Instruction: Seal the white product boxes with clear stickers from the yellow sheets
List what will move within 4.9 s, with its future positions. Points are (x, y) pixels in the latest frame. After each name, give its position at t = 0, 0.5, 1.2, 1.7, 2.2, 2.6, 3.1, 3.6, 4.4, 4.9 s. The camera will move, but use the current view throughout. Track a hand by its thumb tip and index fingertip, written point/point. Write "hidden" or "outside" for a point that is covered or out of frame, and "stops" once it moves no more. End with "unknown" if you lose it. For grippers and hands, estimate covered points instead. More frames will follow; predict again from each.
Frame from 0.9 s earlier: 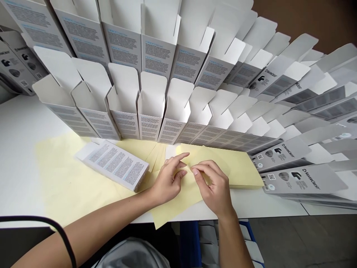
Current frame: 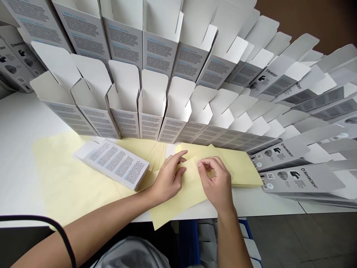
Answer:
yellow sticker sheet: (187, 188) (195, 181) stops
clear sticker: (196, 162) (213, 161) (145, 173) (141, 177) (140, 180) (139, 180) (136, 175) (139, 171) (139, 172) hidden
left hand: (182, 168)/(188, 153) (192, 187)/(198, 186) (140, 179)/(139, 165) (140, 179)/(139, 164) (139, 178)/(138, 165) (138, 178)/(138, 164) (135, 180)/(137, 164) (139, 178)/(137, 164) stops
right hand: (200, 163)/(199, 167) (214, 162)/(214, 162) (150, 174)/(143, 175) (146, 179)/(141, 183) (144, 181)/(141, 185) (144, 183)/(141, 185) (141, 187)/(133, 182) (148, 181)/(138, 172) (139, 174)/(138, 160) (134, 184)/(137, 162)

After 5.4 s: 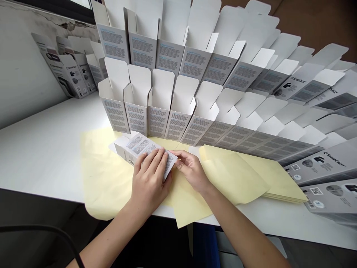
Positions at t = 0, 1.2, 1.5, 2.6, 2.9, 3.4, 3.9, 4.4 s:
white product box: (144, 153) (144, 152) (144, 152) (166, 162) (215, 152) outside outside (316, 51)
left hand: (170, 167)/(170, 154) (169, 168)/(171, 154) (170, 173)/(172, 154) (164, 154)/(110, 125) (211, 134)/(167, 82) (334, 60)/(308, 68) (258, 104)/(256, 104) (252, 113)/(245, 121)
right hand: (172, 160)/(167, 154) (169, 159)/(167, 154) (168, 158)/(164, 151) (185, 177)/(175, 151) (240, 183)/(213, 130) outside outside/(355, 38) (312, 69)/(302, 59)

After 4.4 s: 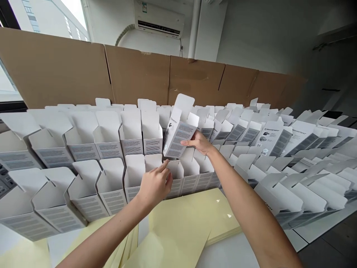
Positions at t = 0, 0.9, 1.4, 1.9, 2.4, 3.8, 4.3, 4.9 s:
white product box: (180, 130) (175, 132) (174, 135) (171, 135) stops
left hand: (167, 173)/(167, 178) (168, 176)/(166, 183) (168, 177)/(167, 182) (167, 176)/(166, 179) (170, 176)/(173, 166) outside outside outside
right hand: (181, 142)/(179, 132) (175, 144)/(173, 135) (175, 148)/(172, 139) (170, 151)/(176, 142) (172, 134)/(180, 137) outside outside outside

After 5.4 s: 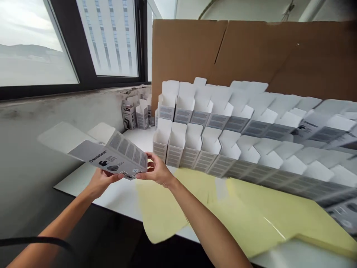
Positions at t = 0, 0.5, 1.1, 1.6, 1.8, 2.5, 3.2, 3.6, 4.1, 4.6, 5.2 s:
white product box: (112, 155) (188, 186) (191, 182) stops
yellow sticker sheet: (240, 220) (240, 220) (243, 220) (243, 231) (245, 229) (246, 233) (240, 230) (239, 231) (238, 231) stops
left hand: (125, 172)/(125, 162) (179, 211)/(179, 205) (261, 229)/(257, 210) (257, 217)/(242, 189) (252, 211)/(240, 186) (283, 222)/(289, 224) (288, 220)/(280, 228) (282, 220)/(273, 226) (280, 221)/(269, 224) (283, 223)/(270, 225) (283, 224)/(272, 227)
right hand: (135, 178)/(141, 155) (204, 209)/(209, 187) (290, 243)/(289, 254) (294, 238)/(285, 237) (295, 237)/(286, 238) (290, 227)/(282, 229) (294, 228)/(284, 226) (292, 228)/(282, 226) (292, 229)/(282, 228) (292, 230)/(282, 230) (293, 231)/(283, 233)

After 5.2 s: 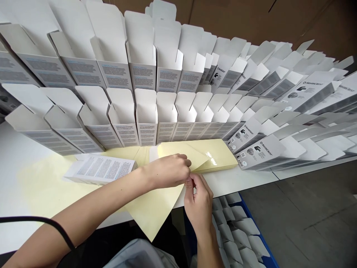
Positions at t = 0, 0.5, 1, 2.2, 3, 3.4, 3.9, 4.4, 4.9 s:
yellow sticker sheet: (165, 189) (165, 189) (164, 190) (163, 189) (164, 191) (166, 198) (167, 194) (166, 193) (165, 193)
left hand: (185, 174)/(175, 181) (187, 174)/(177, 182) (187, 176)/(188, 180) (184, 177)/(178, 185) (185, 179)/(181, 184) (190, 179)/(193, 178) (185, 175)/(184, 179) (181, 173)/(175, 178) (180, 168)/(179, 176)
right hand: (190, 177)/(184, 181) (190, 176)/(185, 182) (192, 174)/(186, 178) (187, 178)/(185, 188) (192, 177)/(188, 182) (195, 174)/(192, 177) (191, 177)/(188, 182) stops

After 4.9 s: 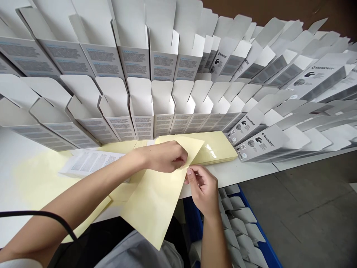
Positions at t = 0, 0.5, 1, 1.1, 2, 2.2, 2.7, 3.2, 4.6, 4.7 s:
white product box: (93, 162) (93, 162) (93, 162) (93, 162) (89, 167) stops
yellow sticker sheet: (163, 186) (170, 180) (165, 177) stops
clear sticker: (185, 163) (181, 151) (165, 169) (161, 171) (126, 162) stops
left hand: (177, 162)/(176, 169) (174, 151)/(175, 156) (158, 174)/(161, 173) (152, 176)/(155, 175) (129, 170)/(120, 154) stops
right hand: (189, 171)/(185, 175) (198, 164)/(199, 169) (170, 164)/(171, 174) (166, 167)/(168, 175) (125, 160)/(132, 167) (124, 161)/(132, 167) (124, 163)/(132, 169) (125, 164)/(134, 170) (122, 162)/(124, 160) (122, 163)/(124, 159)

